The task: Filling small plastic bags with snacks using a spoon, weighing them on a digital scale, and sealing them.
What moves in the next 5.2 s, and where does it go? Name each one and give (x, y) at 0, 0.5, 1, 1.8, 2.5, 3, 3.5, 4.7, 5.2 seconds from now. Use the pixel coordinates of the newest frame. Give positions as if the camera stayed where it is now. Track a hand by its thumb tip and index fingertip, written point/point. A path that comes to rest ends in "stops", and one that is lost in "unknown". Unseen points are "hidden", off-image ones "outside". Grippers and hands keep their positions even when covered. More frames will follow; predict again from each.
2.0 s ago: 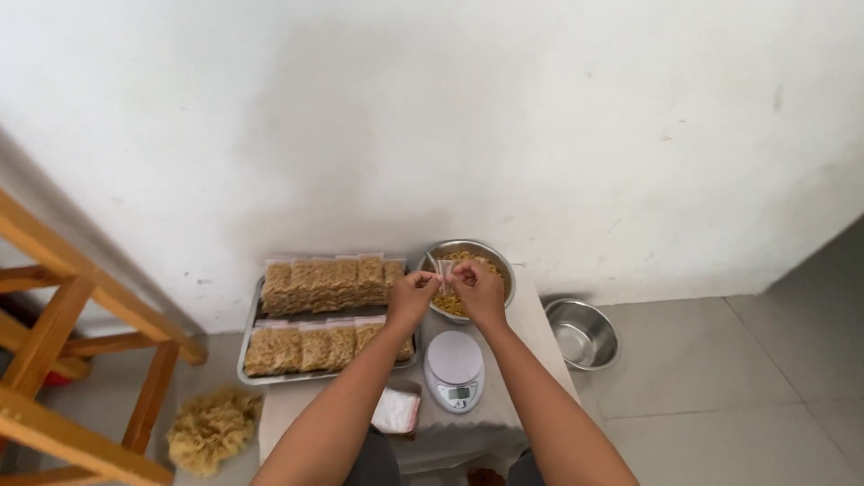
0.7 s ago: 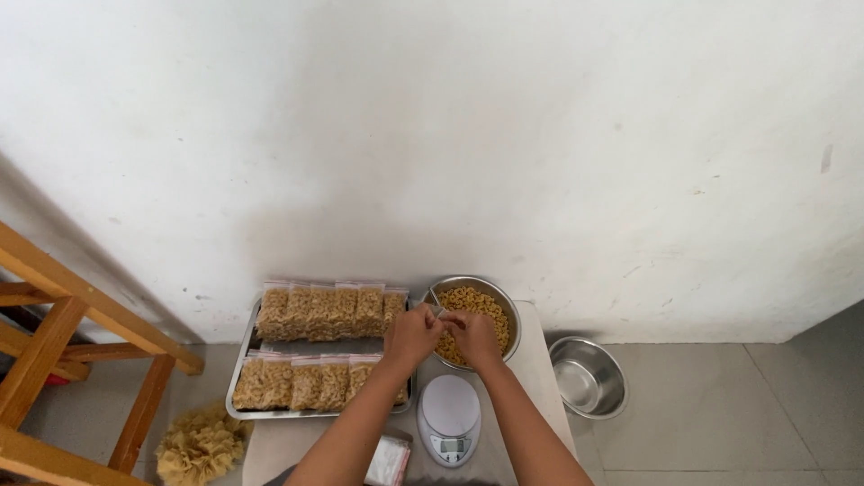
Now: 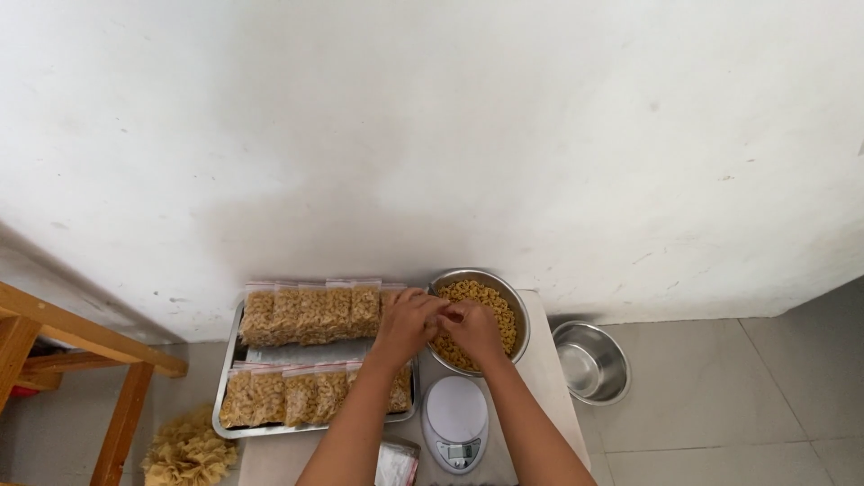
small clear zip bag: (436, 316) (418, 301) (425, 307) (432, 306) (448, 316) (441, 308) (432, 305) (444, 315) (443, 317)
metal spoon: (439, 298) (442, 301) (505, 314) (494, 312) (502, 302) (511, 303) (482, 315) (496, 302) (492, 302)
left hand: (435, 320)/(447, 302) (427, 310)/(417, 286) (432, 317)/(425, 291) (448, 315)/(433, 287) (460, 331)/(449, 296) (456, 317)/(440, 288) (445, 313)/(429, 283) (451, 332)/(440, 298) (450, 333)/(440, 299)
right hand: (443, 315)/(444, 311) (438, 310)/(439, 300) (518, 301)/(520, 305) (514, 307)/(524, 307) (525, 293)/(529, 294) (528, 293)/(528, 296) (493, 308)/(496, 307) (515, 294)/(518, 294) (512, 293)/(515, 294)

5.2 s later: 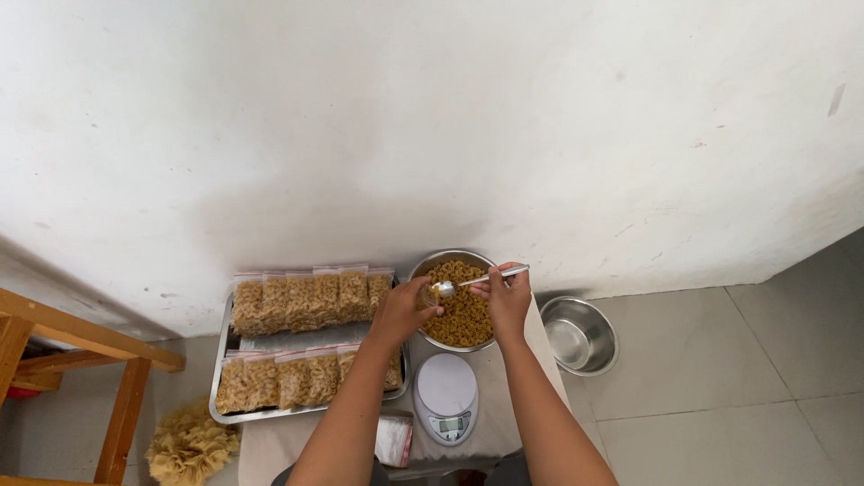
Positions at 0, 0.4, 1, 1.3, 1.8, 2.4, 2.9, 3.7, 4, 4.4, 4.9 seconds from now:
metal spoon: (479, 279) (487, 281) (469, 297) (481, 285) (480, 280) (475, 280) (486, 280) (472, 292) (486, 282) (481, 280) (476, 279)
right hand: (496, 268)/(500, 269) (502, 268)/(503, 271) (480, 287)/(482, 286) (497, 276)/(500, 276) (496, 269)/(498, 270) (494, 269)/(496, 269) (504, 270)/(506, 271) (484, 282)/(486, 283) (505, 272)/(507, 273) (496, 269)/(498, 270) (493, 267)/(495, 269)

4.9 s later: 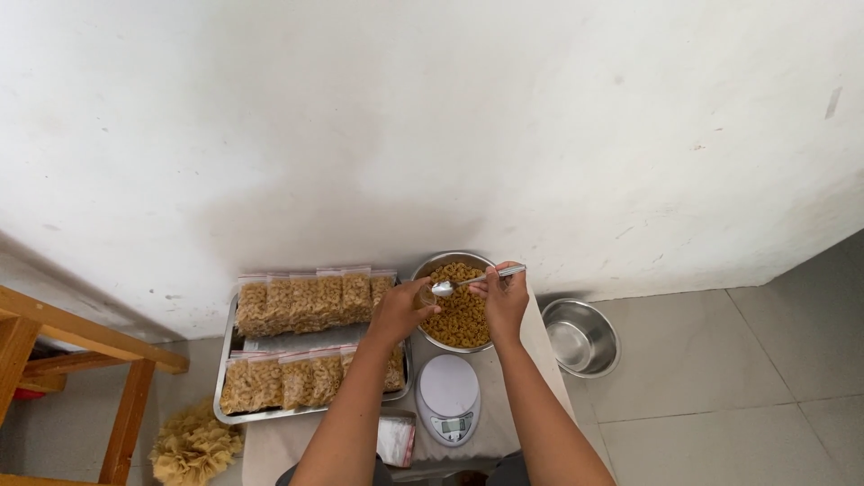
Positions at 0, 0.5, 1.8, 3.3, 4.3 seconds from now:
metal spoon: (477, 279) (473, 298) (480, 278) (472, 298) (486, 280)
right hand: (494, 268)/(496, 270) (484, 287)/(483, 289) (496, 268)/(497, 268) (483, 289)/(484, 288) (504, 268)/(506, 269)

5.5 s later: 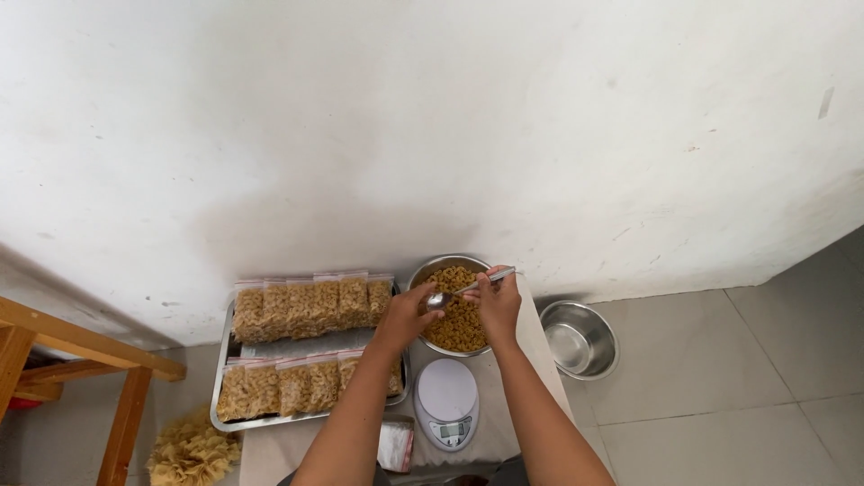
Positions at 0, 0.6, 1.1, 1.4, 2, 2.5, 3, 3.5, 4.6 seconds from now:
small clear zip bag: (431, 304) (426, 304) (416, 295) stops
metal spoon: (471, 286) (469, 292) (473, 297) (467, 301) (487, 278) (480, 276) (467, 300) (483, 287) (485, 272)
left hand: (440, 316)/(433, 284) (442, 317)/(426, 285) (433, 294)/(420, 281) (434, 296)/(420, 282) (437, 301)/(422, 282) (436, 300)/(421, 282) (430, 293)/(417, 280) (434, 297)/(419, 280) (437, 296)/(424, 278)
right hand: (484, 274)/(485, 275) (486, 282)/(490, 282) (481, 284)/(481, 287) (480, 291)/(482, 290) (503, 268)/(507, 269) (499, 265)/(501, 268) (470, 290)/(470, 291) (500, 277)/(502, 278) (503, 263)/(507, 266)

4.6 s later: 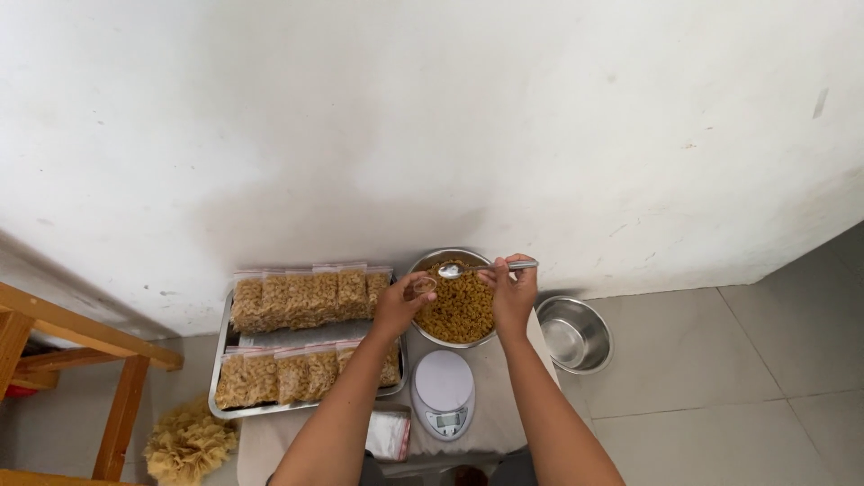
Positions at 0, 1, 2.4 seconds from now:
small clear zip bag: (420, 288) (446, 365) (445, 369)
metal spoon: (486, 267) (484, 343) (542, 319)
left hand: (438, 291)/(425, 274) (456, 381)/(451, 354) (448, 382)/(441, 348)
right hand: (504, 258)/(507, 262) (491, 326)/(495, 324) (557, 307)/(561, 303)

